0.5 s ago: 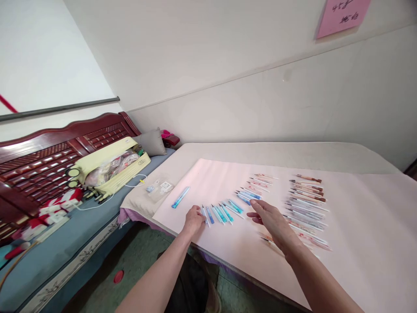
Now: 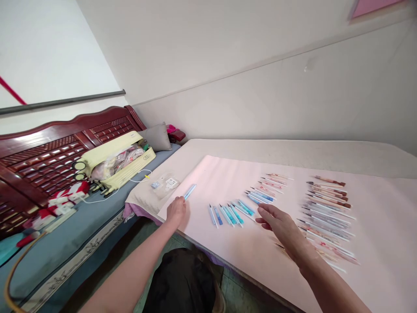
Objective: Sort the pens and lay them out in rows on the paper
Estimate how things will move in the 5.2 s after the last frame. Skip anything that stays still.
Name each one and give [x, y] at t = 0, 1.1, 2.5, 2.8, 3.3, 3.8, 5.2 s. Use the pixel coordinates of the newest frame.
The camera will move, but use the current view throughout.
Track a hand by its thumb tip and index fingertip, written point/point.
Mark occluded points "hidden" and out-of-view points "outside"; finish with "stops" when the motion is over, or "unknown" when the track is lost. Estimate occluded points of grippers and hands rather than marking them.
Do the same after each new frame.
teal pen: [188, 193] [266, 212] [246, 206] [245, 207] [241, 206] [251, 208] [256, 224]
left hand: [185, 205]/[186, 205] [259, 208]/[259, 217] [242, 198]/[243, 200] [242, 199]/[243, 200] [232, 193]/[230, 199] [234, 197]/[234, 200] [263, 221]/[263, 219]
right hand: [259, 208]/[256, 207] [264, 207]/[261, 214] [253, 216]/[256, 224] [253, 217]/[257, 225] [257, 215]/[263, 227] [267, 215]/[265, 214] [255, 212]/[250, 216]

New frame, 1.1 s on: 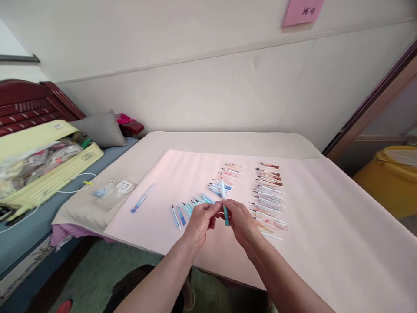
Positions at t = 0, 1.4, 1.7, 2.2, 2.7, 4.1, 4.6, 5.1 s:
teal pen: [224, 204] [206, 202] [205, 203] [201, 203] [210, 203] [216, 219] [196, 208] [161, 217]
left hand: [218, 202]/[219, 211] [201, 195]/[203, 196] [202, 196]/[202, 196] [191, 191]/[191, 197] [194, 194]/[194, 198] [222, 214]/[222, 212] [204, 203]/[203, 202] [169, 216]/[163, 213]
right hand: [222, 200]/[220, 208] [213, 211]/[216, 218] [213, 212]/[217, 219] [216, 209]/[222, 220] [224, 208]/[224, 207] [214, 206]/[210, 212] [220, 198]/[215, 201] [227, 201]/[223, 204]

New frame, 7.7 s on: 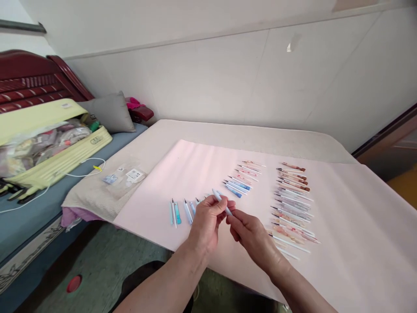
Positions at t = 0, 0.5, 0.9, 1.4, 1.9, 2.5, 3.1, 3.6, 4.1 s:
blue pen: [225, 207] [229, 208] [229, 208] [226, 206] [233, 201] [232, 215] [247, 223] [243, 225] [204, 205]
left hand: [228, 199]/[228, 201] [228, 199]/[226, 202] [224, 196]/[223, 199] [217, 193]/[217, 196] [212, 191]/[211, 194] [232, 206]/[228, 206] [249, 220]/[250, 215] [251, 219]/[251, 215] [207, 199]/[207, 198]
right hand: [229, 216]/[229, 227] [235, 216]/[241, 227] [236, 216]/[241, 227] [239, 216]/[231, 210] [253, 213]/[245, 207] [245, 222]/[230, 209] [244, 209]/[241, 214] [239, 208]/[235, 214] [250, 201]/[243, 205]

